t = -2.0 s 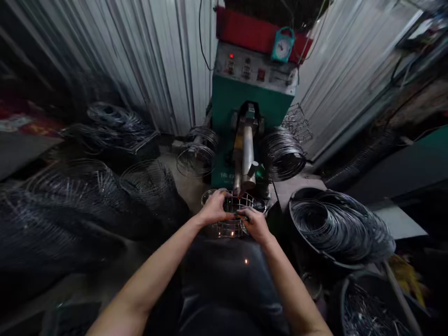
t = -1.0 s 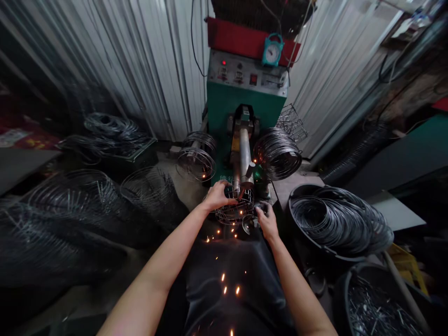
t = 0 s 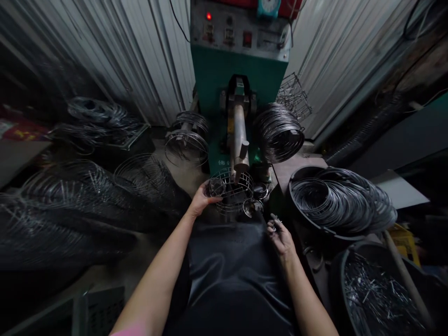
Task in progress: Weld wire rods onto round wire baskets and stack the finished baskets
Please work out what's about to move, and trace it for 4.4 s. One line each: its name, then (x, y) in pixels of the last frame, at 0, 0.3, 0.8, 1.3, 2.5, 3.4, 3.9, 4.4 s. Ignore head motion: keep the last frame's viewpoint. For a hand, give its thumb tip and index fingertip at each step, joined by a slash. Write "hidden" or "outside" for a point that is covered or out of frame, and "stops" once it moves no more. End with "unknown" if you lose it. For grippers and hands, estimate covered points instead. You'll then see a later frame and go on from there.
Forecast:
round wire basket: (230, 193) (232, 200) (238, 215) (239, 218) (234, 200) (236, 188) (230, 187) (233, 210)
left hand: (222, 198)/(214, 180) (224, 202)/(216, 189) (229, 229)/(220, 198) (233, 229)/(233, 197) (230, 204)/(229, 177) (233, 188)/(224, 165) (222, 196)/(210, 179) (226, 223)/(216, 194)
right hand: (274, 219)/(274, 217) (280, 222)/(279, 220) (261, 236)/(258, 231) (242, 223)/(238, 221) (236, 201)/(232, 199) (263, 223)/(263, 218) (273, 214)/(272, 213) (255, 233)/(252, 228)

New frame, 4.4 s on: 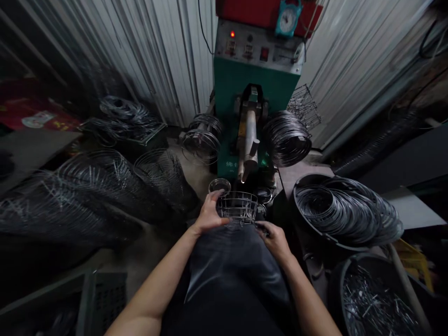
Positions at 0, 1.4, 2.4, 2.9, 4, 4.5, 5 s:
round wire basket: (237, 207) (238, 198) (239, 188) (235, 188) (239, 215) (240, 214) (238, 204)
left hand: (230, 219)/(223, 191) (236, 199)/(235, 177) (239, 185)/(232, 164) (226, 192)/(215, 176) (234, 223)/(236, 194) (233, 222)/(236, 193) (234, 212)/(236, 185)
right hand: (257, 231)/(253, 226) (243, 200)/(236, 197) unknown

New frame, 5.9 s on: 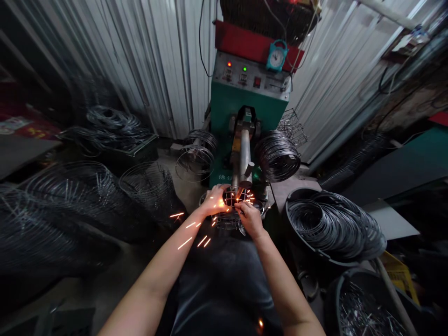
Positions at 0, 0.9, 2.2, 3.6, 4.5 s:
round wire basket: (232, 209) (233, 203) (228, 222) (229, 217) (232, 207)
left hand: (231, 209)/(231, 187) (233, 200)/(230, 179) (221, 232)/(216, 201) (227, 223)/(228, 195) (232, 210)/(225, 185)
right hand: (238, 209)/(234, 205) (264, 241)/(264, 241) (248, 247)/(246, 241) (236, 223)/(231, 220) unknown

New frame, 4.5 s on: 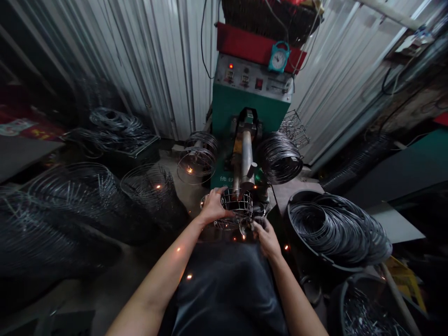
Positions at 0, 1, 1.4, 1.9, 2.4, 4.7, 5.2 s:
round wire basket: (233, 210) (231, 205) (232, 221) (235, 230) (234, 225) (233, 207) (234, 205)
left hand: (233, 214)/(227, 188) (223, 212)/(210, 192) (223, 230)/(213, 205) (228, 241)/(230, 210) (230, 233)/(231, 205) (220, 188)/(215, 184) (230, 181)/(224, 185)

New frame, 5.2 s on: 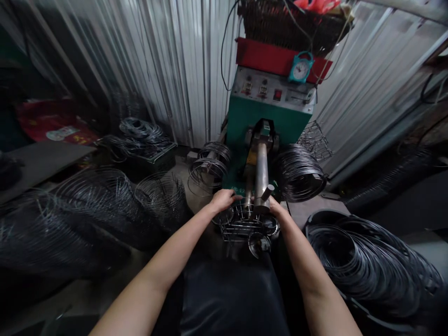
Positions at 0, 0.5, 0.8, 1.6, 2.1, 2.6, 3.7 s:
round wire basket: (245, 222) (245, 224) (231, 249) (233, 257) (231, 262) (222, 320) (230, 306)
left hand: (242, 195)/(235, 199) (221, 216)/(224, 215) (205, 251)/(208, 255) (156, 195)/(161, 197) (182, 212)/(181, 202) (211, 286)/(210, 261) (198, 179)/(195, 176)
right hand: (252, 200)/(253, 201) (259, 198)/(258, 199) (257, 215)/(258, 218) (253, 253)/(254, 259) (259, 261)/(260, 269) (254, 310)/(257, 323) (362, 254)/(361, 255)

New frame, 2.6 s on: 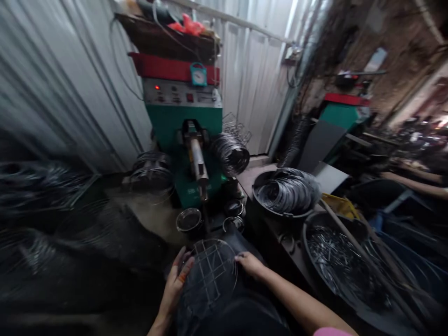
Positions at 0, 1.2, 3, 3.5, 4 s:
round wire basket: (209, 274) (212, 263) (212, 263) (209, 278) (209, 272)
metal wire ring: hidden hidden (270, 191) (231, 217) (210, 269)
left hand: (189, 257)/(184, 246) (142, 187)/(138, 187) unknown
right hand: (233, 257)/(236, 262) (284, 187)/(284, 188) (257, 186)/(267, 188) (231, 223)/(232, 222) (217, 233)/(218, 238)

